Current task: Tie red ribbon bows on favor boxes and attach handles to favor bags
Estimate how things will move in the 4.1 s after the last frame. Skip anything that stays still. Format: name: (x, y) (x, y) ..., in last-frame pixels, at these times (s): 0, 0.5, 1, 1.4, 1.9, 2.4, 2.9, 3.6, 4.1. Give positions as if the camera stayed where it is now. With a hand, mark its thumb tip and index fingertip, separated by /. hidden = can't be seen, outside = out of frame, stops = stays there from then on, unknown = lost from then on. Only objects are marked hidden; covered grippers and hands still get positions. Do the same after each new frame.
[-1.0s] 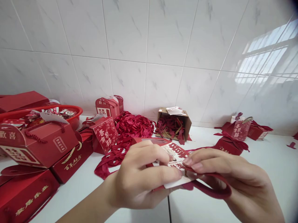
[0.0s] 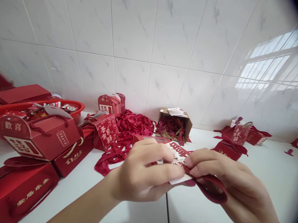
red favor bag with white illustrated card: (171, 158) (172, 161) (172, 160) (169, 157) (172, 156) (177, 160) (169, 161) (173, 169) (174, 174)
dark red ribbon bag handle: hidden hidden hidden hidden hidden hidden (212, 156) (216, 139) (224, 140)
left hand: (186, 179)/(182, 175) (184, 179)/(185, 184) (185, 182)/(183, 181) (182, 180)/(183, 176) (185, 179)/(187, 175) (188, 176)/(193, 165) (179, 155)/(188, 156) (182, 151)/(180, 147) (184, 155)/(182, 149)
right hand: (201, 177)/(192, 180) (202, 177)/(196, 177) (203, 195)/(197, 195) (198, 202)/(195, 181) (193, 205)/(193, 179) (192, 177)/(193, 180) (184, 162)/(184, 159) (184, 146)/(180, 140) (185, 147)/(185, 144)

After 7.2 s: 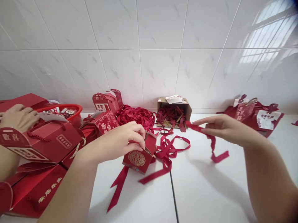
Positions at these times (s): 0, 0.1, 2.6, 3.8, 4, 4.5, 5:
red favor box with gold rope handles: (140, 154) (145, 155) (163, 157) (163, 160) stops
red satin ribbon: hidden (203, 138) (238, 137) (191, 165) (192, 169) (187, 143) (190, 155)
left hand: (140, 146)/(141, 155) (143, 150)/(145, 159) (158, 154)/(161, 151) (162, 147)/(165, 155) (161, 143)/(163, 150) (152, 150)/(149, 137) (155, 150)/(163, 141)

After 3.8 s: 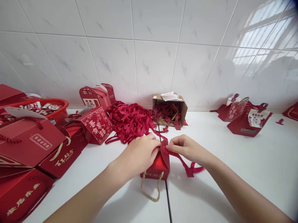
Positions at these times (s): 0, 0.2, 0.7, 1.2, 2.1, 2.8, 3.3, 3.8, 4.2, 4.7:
red favor box with gold rope handles: (157, 162) (157, 163) (156, 161) (157, 162) (173, 171) (175, 171) (172, 168) (174, 170) (173, 173) (173, 178)
red satin ribbon: (187, 166) (188, 170) (185, 144) (186, 157) (188, 175) (191, 175) (166, 153) (175, 159) (173, 162) (174, 164)
left hand: (157, 147)/(160, 155) (155, 143)/(158, 151) (146, 151)/(143, 136) (149, 150)/(157, 140) (160, 157)/(160, 143) (164, 145)/(162, 150) (129, 153)/(125, 156) (171, 156)/(160, 155) (168, 165)/(155, 163) (165, 163)/(153, 170)
right hand: (166, 148)/(180, 153) (166, 145)/(169, 147) (207, 129)/(198, 133) unknown

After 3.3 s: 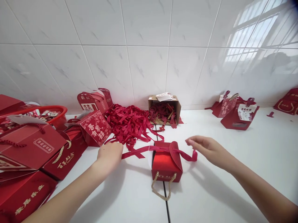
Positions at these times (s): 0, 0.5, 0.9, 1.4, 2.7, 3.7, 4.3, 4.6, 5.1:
red favor box with gold rope handles: (166, 162) (167, 164) (166, 167) (167, 171) stops
red satin ribbon: (161, 149) (168, 154) (166, 157) (167, 158) (167, 153) (182, 152) (171, 121) (165, 130) (173, 123)
left hand: (127, 152)/(123, 154) (164, 151)/(154, 151) (161, 159)/(150, 158) (158, 158)/(148, 165) (132, 136)/(138, 133) (174, 97)/(168, 130) (166, 122)/(155, 140) (165, 117)/(171, 139) (166, 133)/(164, 131)
right hand: (188, 141)/(186, 146) (174, 155)/(186, 158) (176, 155)/(185, 161) (179, 159)/(191, 161) (206, 138)/(198, 135) (187, 100)/(181, 110) (181, 120)/(171, 124) (185, 129)/(172, 132) (197, 129)/(186, 123)

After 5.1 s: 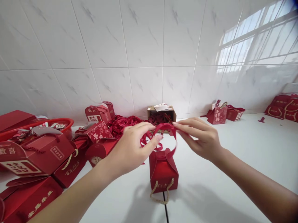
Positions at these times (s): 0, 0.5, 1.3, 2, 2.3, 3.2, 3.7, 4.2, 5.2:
red favor box with gold rope handles: (163, 172) (163, 172) (163, 172) (165, 170) (166, 179) (165, 182) (165, 182) (165, 182) (208, 131)
red satin ribbon: (164, 128) (163, 163) (161, 162) (163, 162) (166, 171) (165, 170) (164, 171) (164, 167) (207, 124)
left hand: (159, 135)/(158, 134) (113, 193)/(110, 187) (154, 161)/(150, 159) (146, 166)/(144, 167) (155, 175)/(157, 185) (159, 173)/(170, 177) (149, 169)/(150, 174) (145, 166)/(144, 171) (121, 149)/(116, 141)
right hand: (182, 131)/(173, 127) (215, 161)/(216, 166) (170, 160)/(168, 155) (185, 166)/(186, 172) (180, 158)/(183, 167) (170, 181)/(171, 177) (181, 174)/(183, 174) (186, 170)/(188, 172) unknown

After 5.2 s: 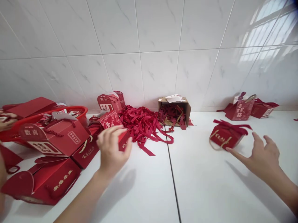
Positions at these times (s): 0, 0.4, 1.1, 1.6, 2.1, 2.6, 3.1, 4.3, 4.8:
red favor box with gold rope handles: (230, 127) (241, 116) stops
red satin ribbon: (231, 118) (243, 108) stops
red favor box with gold lettering: (122, 140) (120, 144) (154, 167) (169, 150) (165, 148) (164, 148) (168, 142) (169, 144) (183, 147)
red satin ribbon: hidden hidden (186, 117) (242, 139) (199, 158) (197, 160) (194, 156) hidden (187, 161)
left hand: (131, 138)/(127, 130) (125, 142)/(117, 134) (151, 179)/(156, 156) (167, 147)/(168, 144) (166, 145)/(168, 145) (166, 143)/(169, 145) (162, 135)/(165, 137) (160, 142)/(157, 142) (169, 139)/(166, 139)

